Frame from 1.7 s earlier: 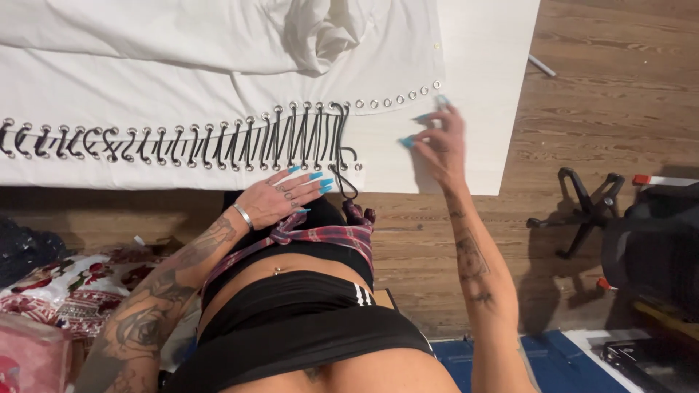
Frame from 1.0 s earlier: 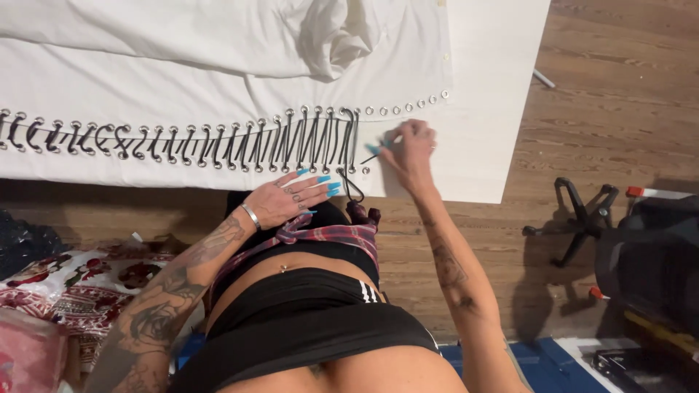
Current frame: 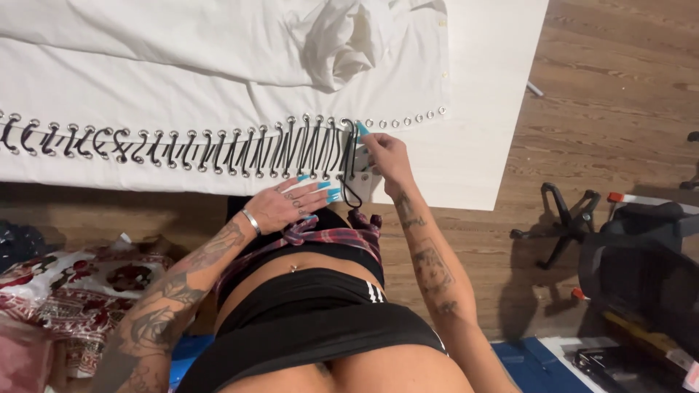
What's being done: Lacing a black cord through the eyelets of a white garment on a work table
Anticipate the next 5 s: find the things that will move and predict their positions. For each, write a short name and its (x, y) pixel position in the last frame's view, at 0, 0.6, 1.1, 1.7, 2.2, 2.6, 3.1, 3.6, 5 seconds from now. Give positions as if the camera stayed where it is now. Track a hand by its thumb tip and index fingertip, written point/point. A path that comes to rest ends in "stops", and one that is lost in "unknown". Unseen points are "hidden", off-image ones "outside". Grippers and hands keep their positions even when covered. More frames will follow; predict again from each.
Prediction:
black cord: (349, 159) (349, 152) (354, 152) (353, 156) (352, 152) (352, 145) (351, 149) (351, 149) (363, 141)
white garment with eyelets: (224, 90) (224, 90) (224, 90) (224, 90) (224, 90) (224, 90) (224, 90) (220, 87) (251, 85)
left hand: (313, 215)/(329, 200) (312, 216)/(329, 200) (313, 214)/(330, 199) (311, 216)/(329, 201) (310, 216)/(329, 201) (300, 208)/(327, 201) (300, 147)/(321, 129) (341, 103)/(363, 95) (349, 173)/(359, 148)
right hand: (361, 138)/(362, 145) (389, 112)/(389, 117) (386, 174)/(393, 159) (376, 121)/(381, 114) (370, 129)/(374, 110) (404, 86)/(413, 89) (357, 135)/(348, 116) (318, 219)/(296, 201) (388, 182)/(399, 178)

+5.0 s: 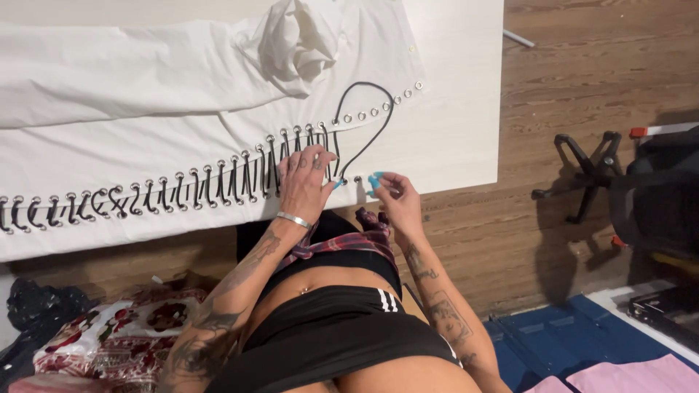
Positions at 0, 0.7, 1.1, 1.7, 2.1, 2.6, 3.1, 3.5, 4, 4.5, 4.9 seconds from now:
black cord: (341, 147) (337, 149) (331, 140) (331, 155) (334, 151) (331, 149) (351, 176) (359, 168) (365, 168) (361, 148) (348, 150)
white garment with eyelets: (213, 122) (213, 122) (214, 124) (217, 126) (211, 124) (200, 123) (197, 129) (200, 124) (206, 126) stops
left hand: (332, 183)/(335, 158) (325, 168)/(328, 152) (335, 188)/(345, 166) (340, 188)/(333, 193) (338, 190)/(333, 198) (340, 197)/(334, 200) (334, 196)/(331, 198) (338, 191)/(327, 191) (354, 136)/(350, 119) (342, 136)/(348, 123) (342, 128)/(343, 115)
right hand: (372, 183)/(385, 176) (372, 166)/(370, 156) (357, 193)/(368, 186) (369, 177)/(372, 175) (346, 180)/(351, 181) (345, 185)/(354, 184) (438, 116)/(440, 115) (446, 91)/(453, 88) (381, 150)/(390, 132) (356, 156)/(361, 149) (352, 151)/(357, 147)

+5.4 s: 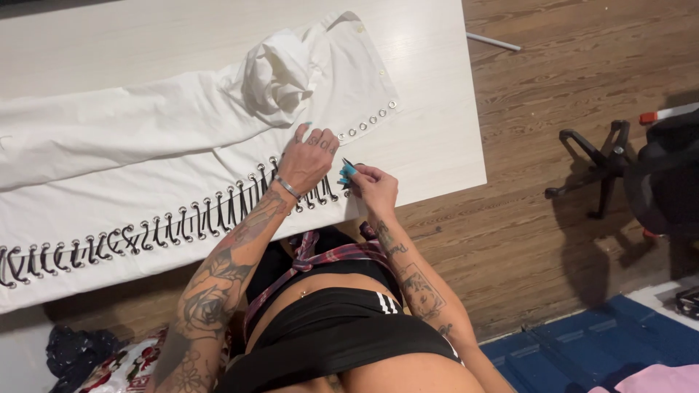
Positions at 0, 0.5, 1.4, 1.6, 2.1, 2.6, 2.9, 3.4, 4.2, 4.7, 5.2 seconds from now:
black cord: (343, 170) (327, 163) (327, 167) (328, 165) (333, 168) (335, 164) (334, 155) (343, 166) (351, 162) (347, 163) (342, 165)
left hand: (329, 154)/(331, 143) (315, 141)/(321, 132) (309, 130)/(320, 124) (316, 128)/(321, 128) (319, 122)/(322, 122) (344, 115)/(355, 108) (322, 167)/(326, 162) (335, 200)/(335, 190) (336, 198)/(337, 189) (334, 194)/(336, 191) (333, 191)/(335, 187)
right hand: (347, 172)/(354, 169) (333, 157)/(339, 153) (326, 145)/(343, 139) (328, 145)/(345, 137) (333, 147)/(348, 133) (355, 118)/(354, 113) (358, 138)/(359, 129) (357, 199)/(354, 191) (355, 184)/(361, 184) (354, 188)/(362, 186) (348, 191)/(352, 189)

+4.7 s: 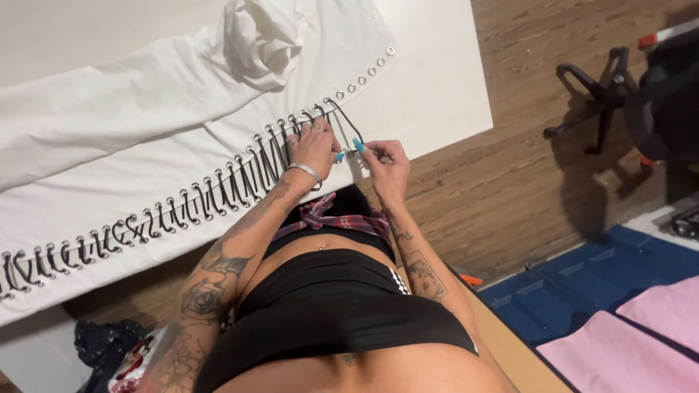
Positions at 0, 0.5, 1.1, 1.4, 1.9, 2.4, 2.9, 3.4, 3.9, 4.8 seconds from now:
black cord: (348, 122) (343, 126) (347, 125) (347, 124) (341, 146) (325, 155) (329, 153) (334, 150) (345, 142) (332, 156)
white garment with eyelets: (202, 142) (192, 138) (185, 141) (182, 135) (178, 128) (184, 118) (184, 119) (185, 117) (183, 115) (190, 114)
left hand: (337, 158)/(338, 154) (335, 155)/(337, 151) (338, 156)/(338, 150) (336, 156)/(337, 148) (363, 135)/(359, 134) (369, 155)/(353, 155) (364, 153)/(360, 157) (364, 150)/(363, 149) (367, 127)/(365, 132) (364, 151)/(362, 151)
right hand: (359, 148)/(367, 146) (352, 152)/(357, 150) (350, 152)/(357, 147) (348, 151)/(355, 145) (354, 158)/(367, 156) (360, 163)/(370, 165) (361, 159)/(382, 162) (360, 154)/(376, 158) (358, 156)/(373, 155) (362, 156)/(384, 156)

